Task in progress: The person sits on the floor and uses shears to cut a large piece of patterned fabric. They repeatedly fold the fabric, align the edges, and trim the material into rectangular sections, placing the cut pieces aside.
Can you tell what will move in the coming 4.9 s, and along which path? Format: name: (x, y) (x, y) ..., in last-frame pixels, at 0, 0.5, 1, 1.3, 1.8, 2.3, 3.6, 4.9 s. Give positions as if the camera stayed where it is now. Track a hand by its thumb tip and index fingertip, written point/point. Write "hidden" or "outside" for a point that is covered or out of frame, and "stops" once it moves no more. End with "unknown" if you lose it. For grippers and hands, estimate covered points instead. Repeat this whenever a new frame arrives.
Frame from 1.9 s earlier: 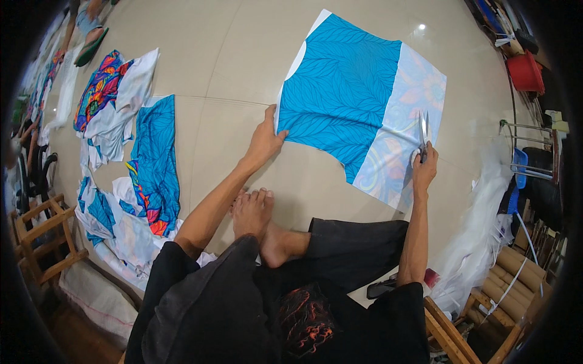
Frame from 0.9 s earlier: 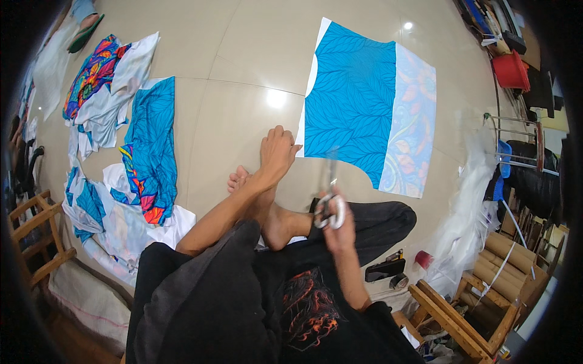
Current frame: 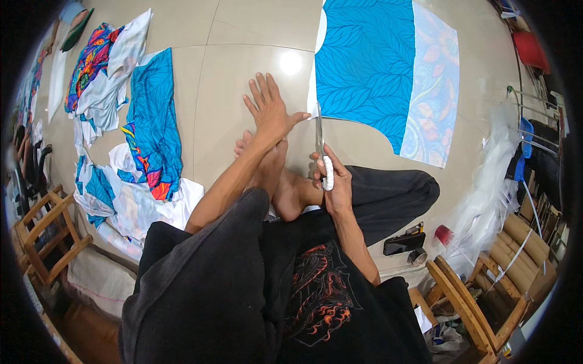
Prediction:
white-handled metal shears: (322, 150) (321, 153) (323, 137) (322, 135) (323, 121) (323, 103) (379, 103) (326, 132)
teal leaf-print fabric panel: (384, 73) (384, 73) (384, 73) (384, 73) (384, 73) (384, 73) (386, 70) (393, 86)
curved white fabric strip: (322, 30) (322, 30) (322, 30) (322, 30) (322, 30) (322, 30) (322, 30) (333, 68)
right hand: (318, 163)/(323, 145) (315, 165)/(322, 148) (318, 150)/(323, 134) (315, 148)/(321, 131) (319, 131)/(323, 117) (320, 113)/(323, 102) (373, 117)/(389, 103) (322, 142)/(326, 128)

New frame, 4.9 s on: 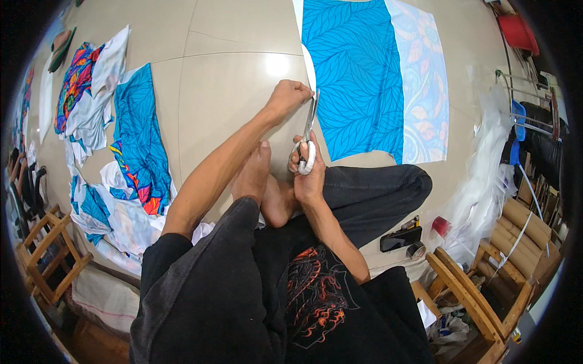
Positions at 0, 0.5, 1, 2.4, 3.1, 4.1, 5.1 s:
white-handled metal shears: (308, 134) (311, 135) (317, 121) (326, 95) (332, 81) (363, 88) (298, 114)
teal leaf-print fabric panel: (375, 82) (375, 82) (375, 82) (375, 82) (375, 82) (377, 69) (360, 80)
tapered white fabric strip: (298, 14) (298, 14) (298, 14) (298, 14) (298, 14) (298, 14) (280, 39)
left hand: (314, 91)/(312, 98) (314, 93)/(311, 98) (312, 92)/(308, 96) (309, 96)/(303, 99) (310, 98)/(306, 101) (204, 194)/(201, 197) (284, 71)/(282, 76)
right hand: (304, 145)/(308, 130) (305, 146)/(311, 132) (312, 131)/(317, 117) (325, 108)/(326, 95) (337, 96)/(332, 79) (357, 105)/(364, 85) (295, 126)/(297, 110)

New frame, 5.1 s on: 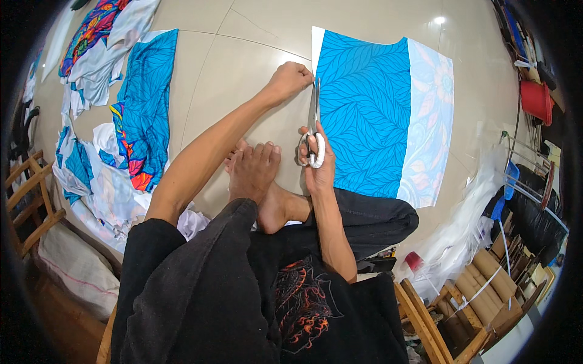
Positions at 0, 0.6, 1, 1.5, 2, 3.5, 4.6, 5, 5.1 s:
white-handled metal shears: (316, 127) (313, 126) (318, 113) (314, 104) (316, 89) (442, 151) (368, 124) (389, 144) (390, 149)
teal leaf-print fabric panel: (384, 114) (384, 114) (384, 114) (384, 114) (384, 114) (392, 116) (61, 178) stops
left hand: (314, 80)/(310, 83) (313, 78)/(309, 82) (313, 78)/(310, 83) (306, 76)/(303, 79) (302, 75)/(298, 76) (178, 220)/(177, 215) (66, 187)/(51, 178) (147, 87)/(139, 92) (166, 61)/(163, 65)
right hand: (312, 138)/(316, 122) (303, 137)/(313, 119) (310, 123)/(316, 109) (308, 114)/(315, 101) (311, 98)/(318, 88) (431, 139)/(443, 139) (367, 135)/(374, 115) (388, 162)/(399, 146) (389, 167)/(402, 153)

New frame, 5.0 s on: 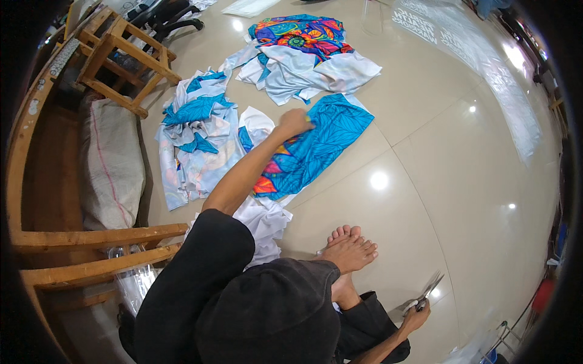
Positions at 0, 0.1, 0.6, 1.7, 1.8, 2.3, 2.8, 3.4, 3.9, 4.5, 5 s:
teal fabric panel with bright flowers: (312, 146) (311, 152) (427, 202) (440, 221) (448, 225) (436, 201) (434, 214) (434, 222) (397, 232) (429, 204) (500, 173)
left hand: (316, 128)/(305, 124) (351, 131)/(344, 129) (398, 261)/(405, 254) (392, 20)/(396, 26) (450, 43)/(447, 42) (391, 180)/(404, 160) (383, 296)/(393, 290) (394, 142)/(384, 122) (320, 144)/(330, 154) (414, 66)/(416, 62) outside
right hand: (415, 308)/(429, 301) (412, 312)/(426, 307) (416, 257)/(434, 245) (484, 269)/(469, 272) (489, 256)/(479, 251) (400, 271)/(417, 266) (449, 209)/(463, 211) (389, 287)/(392, 293) (413, 329)/(417, 324) (513, 271)/(514, 260) unknown

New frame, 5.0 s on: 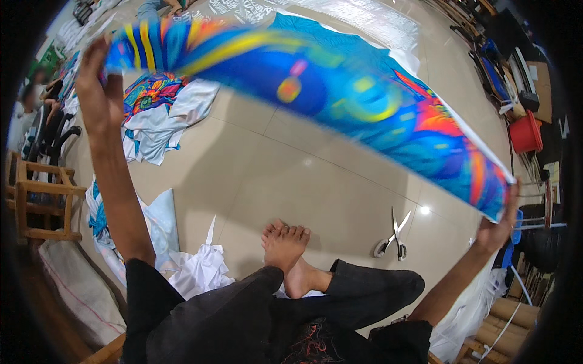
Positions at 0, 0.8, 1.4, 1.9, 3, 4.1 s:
teal fabric panel with bright flowers: (328, 86) (320, 112) (325, 107) (327, 117) (334, 121) (320, 116)
left hand: (113, 49)/(116, 40) (213, 145)/(205, 140) (208, 157)/(201, 147) (205, 158)/(200, 150) (179, 132)/(181, 124) (205, 108)/(192, 107)
right hand: (515, 196)/(516, 181) (401, 194)/(398, 191) (415, 193)/(423, 189) (415, 200)/(411, 194) (429, 164)/(425, 163) (404, 129)/(409, 130)

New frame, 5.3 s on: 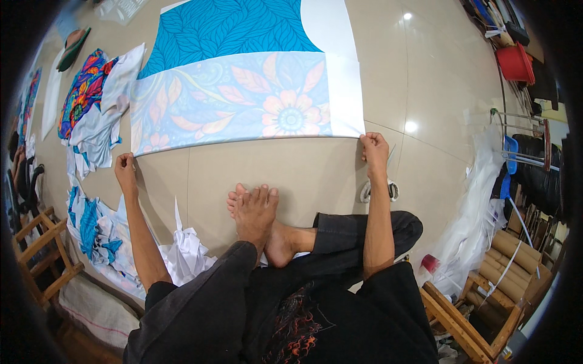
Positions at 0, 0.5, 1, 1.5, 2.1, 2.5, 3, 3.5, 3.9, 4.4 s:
white-handled metal shears: (386, 180) (386, 180) (382, 176) (378, 180) (336, 168) (335, 167) (336, 160) (334, 153) (333, 141) (334, 130)
left hand: (130, 153)/(132, 157) (129, 153)/(126, 151) (291, 188)/(289, 157) (311, 177)/(305, 140) unknown
right hand: (362, 136)/(364, 137) (368, 141)/(372, 140) (374, 193)/(393, 182) (370, 190)/(389, 173) (338, 179)/(337, 162) (331, 178)/(337, 161) (332, 170)/(335, 156) (330, 163)/(334, 150) (328, 151)/(333, 139) (330, 140)/(333, 128)

